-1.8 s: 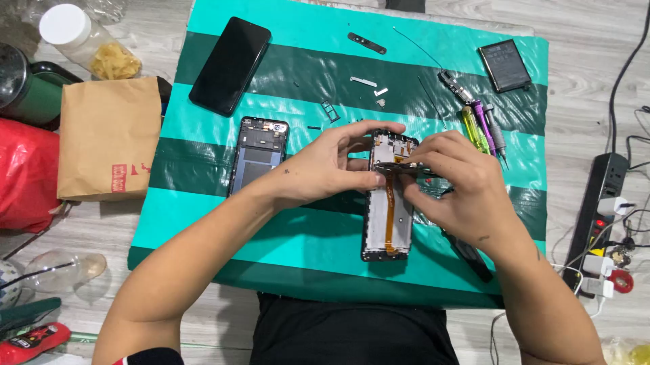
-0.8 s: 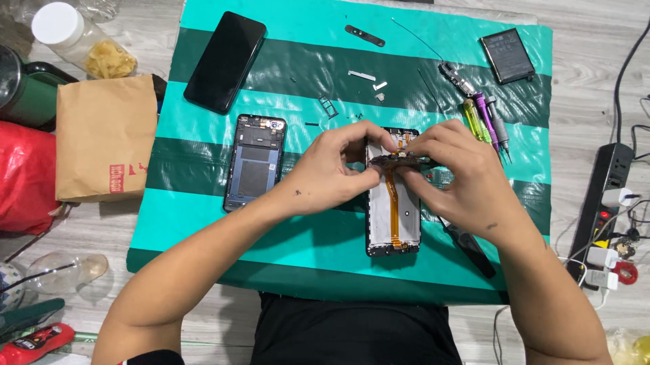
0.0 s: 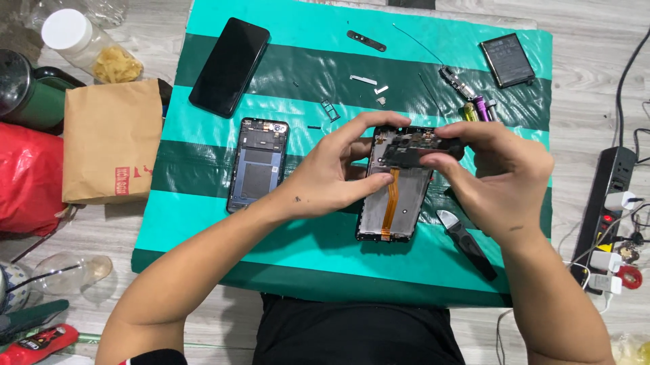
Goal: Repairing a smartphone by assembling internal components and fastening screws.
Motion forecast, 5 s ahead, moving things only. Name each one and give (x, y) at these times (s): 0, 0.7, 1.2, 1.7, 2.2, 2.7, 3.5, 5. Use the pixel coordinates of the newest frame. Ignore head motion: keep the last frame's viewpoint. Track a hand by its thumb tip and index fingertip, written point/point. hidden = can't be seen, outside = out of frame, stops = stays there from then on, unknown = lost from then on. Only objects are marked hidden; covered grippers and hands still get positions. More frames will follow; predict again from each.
phone chassis with orange ribbon cable: (395, 187) (393, 188) (398, 185) (399, 182) (399, 182) (394, 187) (392, 199) (383, 197)
phone motherboard: (416, 150) (407, 156) (410, 156) (401, 175) (401, 174) (395, 175) (395, 159) (388, 164)
left hand: (377, 186)/(403, 122) (385, 170)/(406, 133) (386, 171)/(410, 139) (389, 185)/(410, 165) (386, 181)/(407, 166) (383, 183)/(403, 170) (376, 161)/(393, 143) (365, 168)/(385, 140)
right hand: (425, 159)/(442, 133) (411, 161)/(431, 136) (413, 168)/(435, 143) (410, 183)/(435, 170) (407, 183)/(433, 168) (403, 186)/(428, 171) (402, 165)/(413, 145) (405, 158)/(406, 147)

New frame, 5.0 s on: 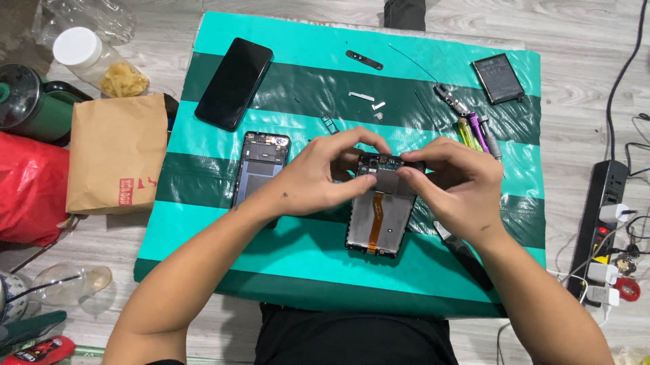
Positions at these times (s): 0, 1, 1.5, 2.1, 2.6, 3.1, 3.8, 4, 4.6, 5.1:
phone chassis with orange ribbon cable: (382, 206) (362, 221) (362, 220) (363, 222) (362, 223) stops
phone motherboard: (387, 173) (367, 189) stops
left hand: (365, 178)/(384, 152) (353, 191)/(354, 173) (357, 194)/(356, 172) (358, 198)/(360, 179) stops
right hand: (403, 169)/(404, 158) (385, 186)/(382, 181) (382, 205)/(384, 202) (386, 208)/(379, 205) (385, 210)/(375, 208) (383, 216)/(378, 216) (384, 211)/(377, 211) (387, 207)/(377, 209) (382, 215)/(372, 206) (381, 216)/(375, 210)

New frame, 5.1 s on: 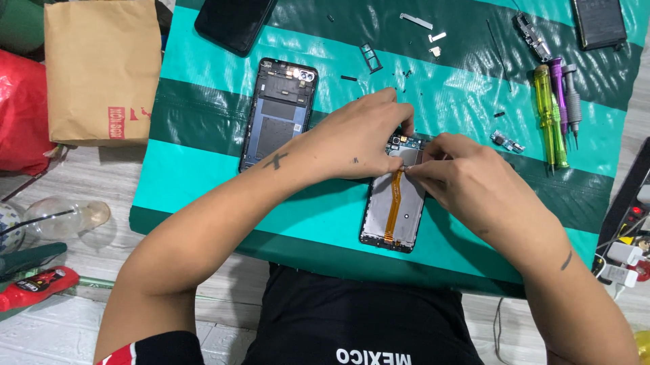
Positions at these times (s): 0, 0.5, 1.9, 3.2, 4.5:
left hand: (394, 160)/(402, 134) (386, 157)/(400, 135) (392, 162)/(401, 136) (393, 167)/(402, 133) (372, 223)/(377, 188)
right hand: (422, 184)/(415, 176) (423, 184)/(411, 170) (421, 186)/(404, 172) (442, 185)/(421, 172) (421, 262)/(412, 244)

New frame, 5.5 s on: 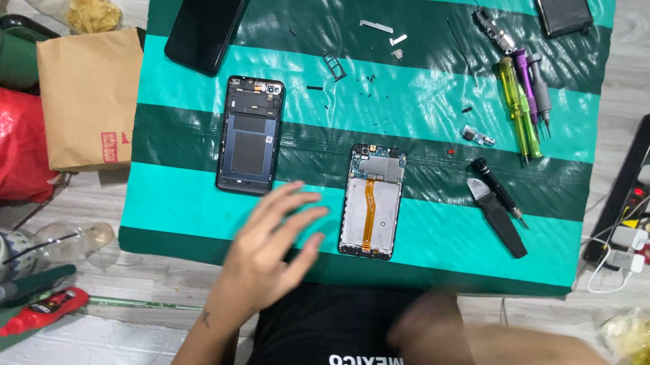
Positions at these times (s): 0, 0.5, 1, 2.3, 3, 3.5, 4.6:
long silver metal bracket: (377, 25) (377, 25) (368, 15) (361, 175) (365, 175) (372, 176) (367, 169)
left hand: (320, 242)/(324, 214) (266, 161)/(242, 120) (259, 158)/(247, 103) (345, 172)/(344, 169) (348, 172)/(346, 171) (354, 175)/(346, 170) (356, 168)/(365, 162)
right hand: (454, 351)/(418, 341) (474, 225)/(474, 177) (384, 14)/(383, 9) (380, 184)/(374, 174) (389, 188)/(375, 173) (393, 186)/(387, 169) (386, 182)/(377, 167)

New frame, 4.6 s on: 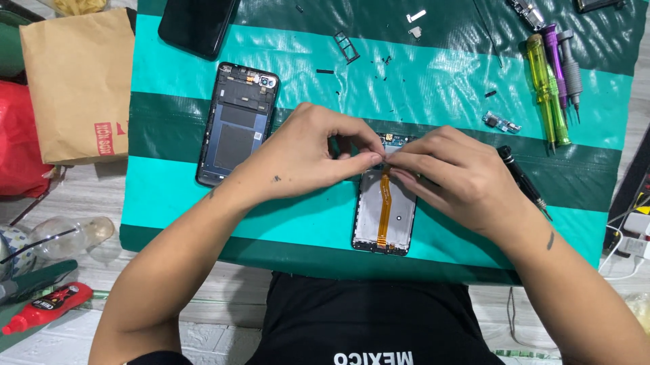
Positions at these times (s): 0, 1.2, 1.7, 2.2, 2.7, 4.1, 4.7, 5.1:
left hand: (369, 159)/(380, 153) (360, 165)/(365, 159) (365, 162)/(370, 156) (371, 164)/(372, 158) (368, 165)/(364, 162) (356, 162)/(354, 166) (355, 161)/(358, 153) (362, 90)/(361, 83)
right hand: (400, 175)/(392, 158) (418, 162)/(409, 148) (418, 163)/(408, 149) (416, 168)/(405, 154) (415, 171)/(404, 158) (401, 173)/(397, 171) (521, 162)/(511, 134) (538, 201)/(549, 170)

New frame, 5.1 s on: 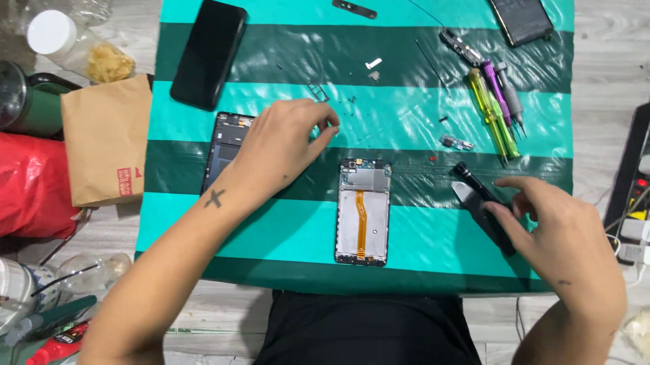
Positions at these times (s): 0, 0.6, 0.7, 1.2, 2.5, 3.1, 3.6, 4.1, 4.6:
black precision screwdriver: (479, 190) (479, 187) (478, 187) (503, 167) (391, 156) (362, 178) stops
left hand: (330, 130)/(329, 125) (328, 106)/(326, 107) (329, 104)/(326, 105) (327, 108)/(325, 105) (334, 193)/(335, 190) (330, 198)/(337, 189) stops
right hand: (497, 211)/(503, 183) (487, 203)/(484, 181) (489, 201)/(485, 182) (495, 179)/(509, 155) (391, 173)/(391, 150) (362, 190)/(360, 171) stops

